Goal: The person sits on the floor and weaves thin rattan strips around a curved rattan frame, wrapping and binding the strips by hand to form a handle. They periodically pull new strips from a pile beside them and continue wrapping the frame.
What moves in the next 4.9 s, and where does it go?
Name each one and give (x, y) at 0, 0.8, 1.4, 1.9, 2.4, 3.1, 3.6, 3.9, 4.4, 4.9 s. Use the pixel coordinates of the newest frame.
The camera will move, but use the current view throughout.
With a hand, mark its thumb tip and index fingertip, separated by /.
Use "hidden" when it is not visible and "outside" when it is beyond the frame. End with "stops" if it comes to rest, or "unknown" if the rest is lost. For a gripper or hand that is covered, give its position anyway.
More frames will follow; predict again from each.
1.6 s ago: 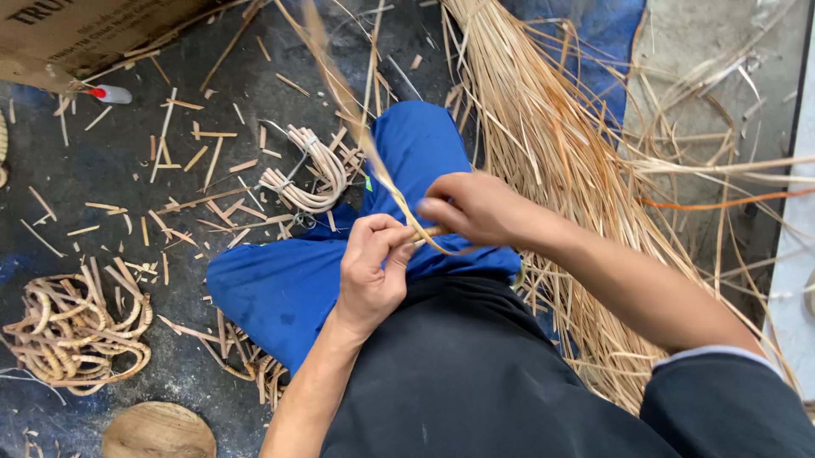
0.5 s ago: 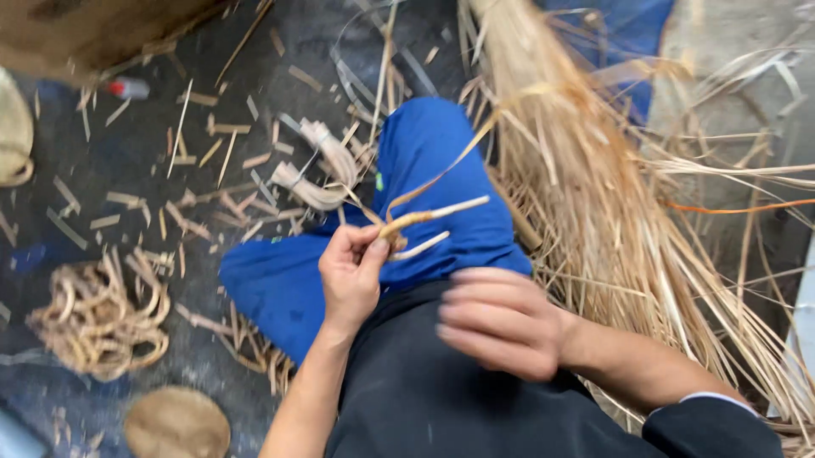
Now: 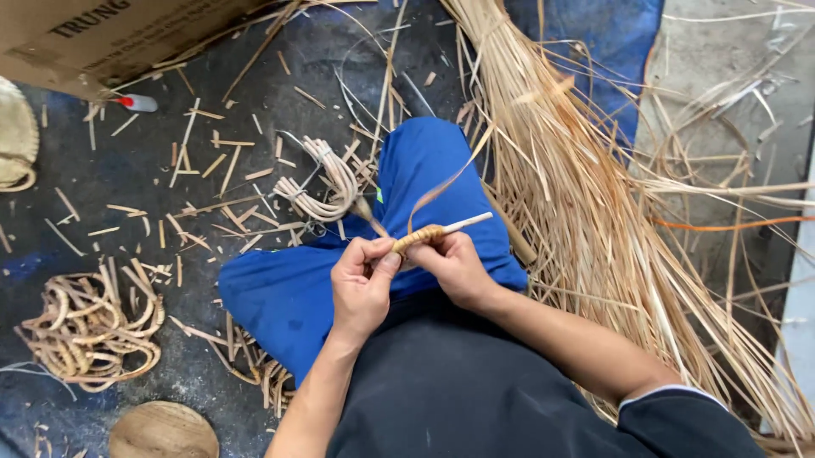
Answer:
U-shaped rattan handle frame: (405, 242) (401, 238) (432, 258) (449, 266) (449, 299) (380, 261) (361, 257) (355, 266) (371, 226) (343, 248)
long thin rattan strip: (452, 178) (503, 293) (550, 252) (446, 178) (561, 348) (414, 170) (439, 189) (406, 98) (482, 239) (377, 281)
left hand: (395, 253)/(392, 250) (396, 250)/(394, 247) (426, 277)/(424, 265) (438, 301)/(433, 276) (429, 351)/(430, 339) (382, 280)/(372, 276) (362, 278)/(354, 264) (358, 288)/(348, 275) (370, 279)/(370, 262) (342, 273)/(337, 261)
right hand: (411, 249)/(402, 246) (440, 285)/(442, 267) (436, 271)/(440, 267) (453, 273)/(465, 281) (453, 343)/(456, 327) (452, 279)/(451, 263) (381, 283)/(381, 258) (376, 293)/(365, 287) (332, 361)/(312, 347) (404, 277)/(401, 272)

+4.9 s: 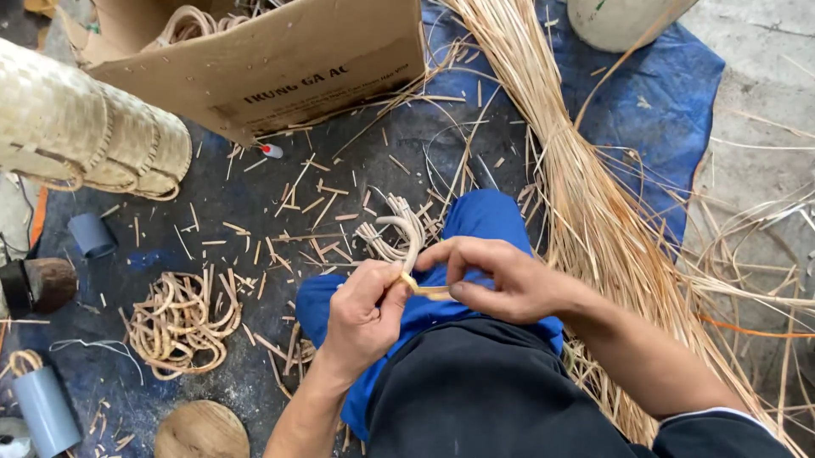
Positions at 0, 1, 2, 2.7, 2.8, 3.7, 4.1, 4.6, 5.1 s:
U-shaped rattan handle frame: (410, 261) (422, 271) (403, 268) (428, 292) (420, 279) (392, 260) (422, 294) (415, 265) (402, 277)
long thin rattan strip: (433, 291) (431, 288) (522, 253) (421, 274) (411, 267) (513, 255) (412, 272) (426, 284) (500, 243)
left hand: (405, 282)/(404, 269) (421, 290)/(414, 277) (381, 279)/(393, 276) (406, 292)/(397, 299) (405, 289)/(400, 291) (368, 270)/(372, 265) (408, 301)/(399, 302) (415, 279)/(409, 272) (384, 292)/(387, 284)
right hand: (456, 291)/(454, 285) (443, 303)/(443, 287) (426, 299)/(420, 292) (427, 264)/(417, 256) (428, 245)/(415, 239) (419, 301)/(407, 308) (411, 249)/(404, 243) (442, 304)/(441, 295) (417, 301)/(406, 305)

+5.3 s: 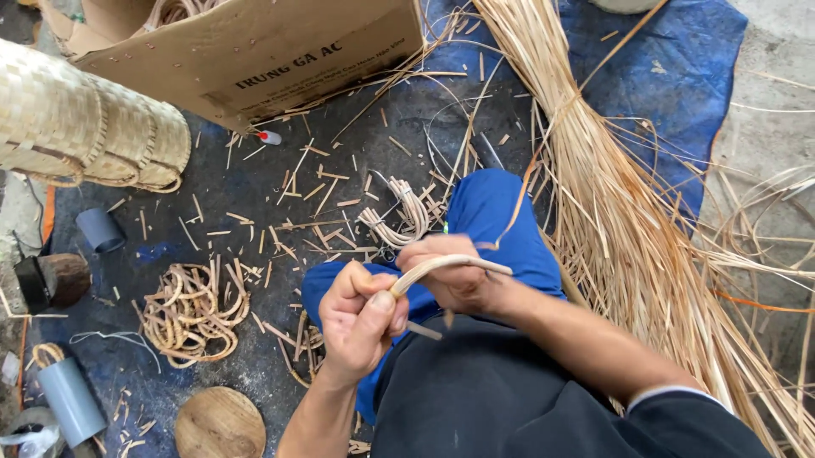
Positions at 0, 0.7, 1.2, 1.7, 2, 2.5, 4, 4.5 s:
U-shaped rattan handle frame: (404, 282) (410, 288) (412, 262) (413, 267) (391, 251) (423, 283) (411, 280) (389, 277)
long thin rattan strip: (512, 219) (529, 146) (491, 337) (476, 342) (474, 357) (425, 256) (410, 251) (468, 249)
left hand: (383, 296)/(379, 293) (412, 291)/(417, 281) (409, 285)/(409, 266) (403, 283)/(404, 269) (375, 270)/(373, 261) (405, 289)/(409, 284) (397, 278)/(406, 279) (373, 281)/(387, 271)
right hand: (412, 268)/(407, 268) (422, 265)/(413, 247) (433, 300)/(419, 312) (428, 279)/(422, 292) (429, 293)/(424, 306) (429, 237)/(423, 234) (407, 223)/(403, 220) (450, 346)/(444, 328)

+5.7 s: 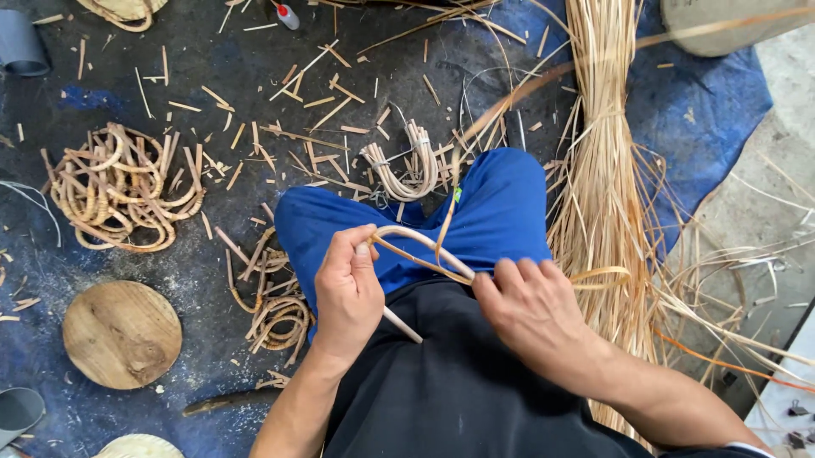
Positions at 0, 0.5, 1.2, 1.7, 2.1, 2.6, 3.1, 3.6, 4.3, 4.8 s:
U-shaped rattan handle frame: (383, 232) (369, 227) (395, 227) (394, 227) (382, 233) (393, 235) (404, 247) (413, 247) (454, 234) (441, 225)
long thin rattan strip: (446, 226) (494, 231) (462, 209) (472, 243) (461, 263) (491, 243) (460, 191) (531, 163) (581, 253) (570, 259)
left hand: (365, 242)/(374, 230) (351, 236)/(360, 226) (379, 230)/(389, 221) (378, 231)/(389, 222) (367, 236)/(378, 228) (379, 238)/(389, 231) (394, 244)/(404, 238) (412, 256)/(404, 243) (446, 242)/(445, 227) (428, 238)/(437, 225)
right hand: (493, 298)/(488, 286) (478, 292)/(479, 294) (395, 289)/(417, 202) (457, 260)/(466, 236) (485, 264)/(477, 257) (438, 283)/(403, 267) (427, 239)/(428, 239) (442, 268)/(435, 255) (475, 256)/(453, 273) (449, 263)/(438, 261)

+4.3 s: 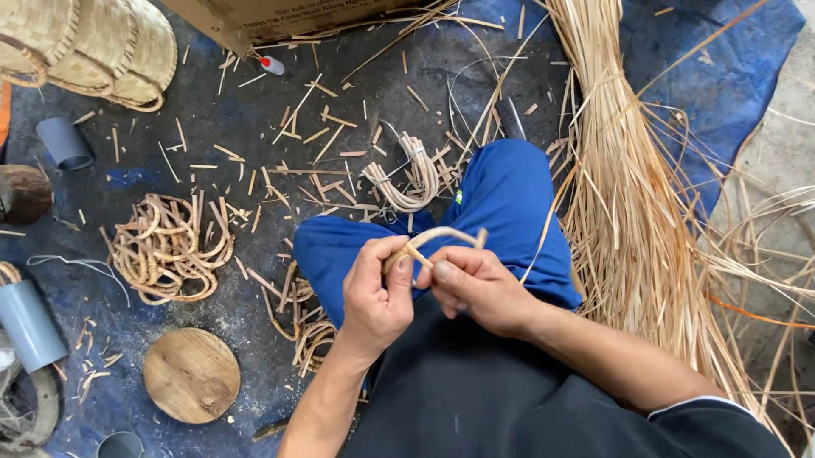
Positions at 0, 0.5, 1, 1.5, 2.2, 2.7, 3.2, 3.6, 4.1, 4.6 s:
U-shaped rattan handle frame: (411, 246) (397, 239) (396, 252) (393, 226) (422, 245) (387, 229) (397, 244) (392, 237) (394, 273) (402, 269)
long thin rattan strip: (541, 242) (533, 250) (434, 83) (545, 269) (537, 166) (533, 273) (404, 212) (541, 233) (556, 103) (532, 216)
left hand: (405, 255)/(400, 240) (387, 254)/(393, 240) (388, 261)/(390, 250) (378, 240)/(385, 226) (414, 251)/(416, 236) (379, 241)/(384, 223) (393, 249)/(401, 242) (383, 242)/(390, 232) (398, 271)/(399, 266) (399, 275)/(407, 262)
right hand: (440, 263)/(425, 282) (419, 273)/(411, 273) (413, 206)/(398, 200) (420, 266)/(413, 267) (469, 274)/(464, 265) (431, 271)/(409, 276) (405, 178)/(409, 176) (442, 288)/(440, 289) (445, 289)/(433, 282) (419, 261)/(417, 265)

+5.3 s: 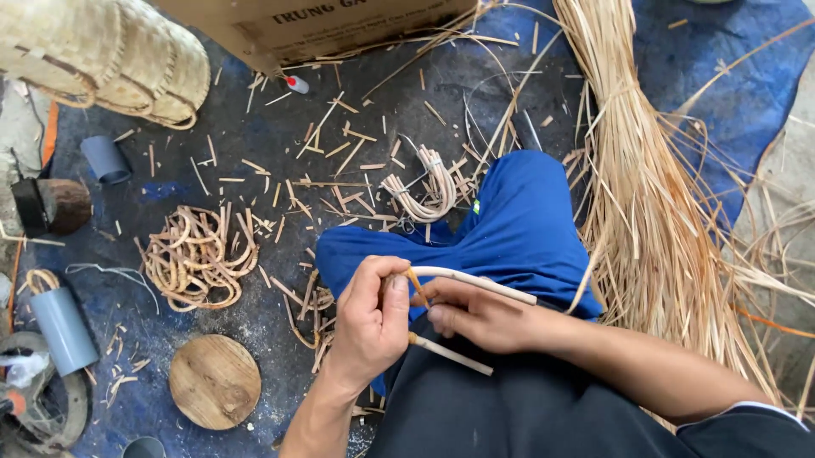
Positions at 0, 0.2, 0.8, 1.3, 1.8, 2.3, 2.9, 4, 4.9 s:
U-shaped rattan handle frame: (406, 272) (400, 273) (401, 279) (405, 275) (403, 278) (407, 285) (400, 285) (393, 286) (390, 294)
long thin rattan strip: (581, 288) (612, 293) (421, 263) (424, 280) (599, 212) (413, 255) (535, 328) (545, 293) (392, 268)
left hand: (400, 278)/(402, 265) (397, 278)/(402, 264) (408, 281)/(408, 267) (408, 279)/(405, 263) (399, 285)/(394, 269) (407, 291)/(409, 277) (397, 287)/(400, 277) (385, 293)/(393, 277) (389, 301)/(388, 290)
right hand: (434, 318)/(422, 312) (432, 317)/(425, 317) (440, 270)/(456, 270) (440, 283)/(456, 295) (442, 329)/(449, 319) (423, 241)/(417, 239) (429, 283)/(424, 285) (423, 329)/(398, 313) (397, 257)/(393, 246)

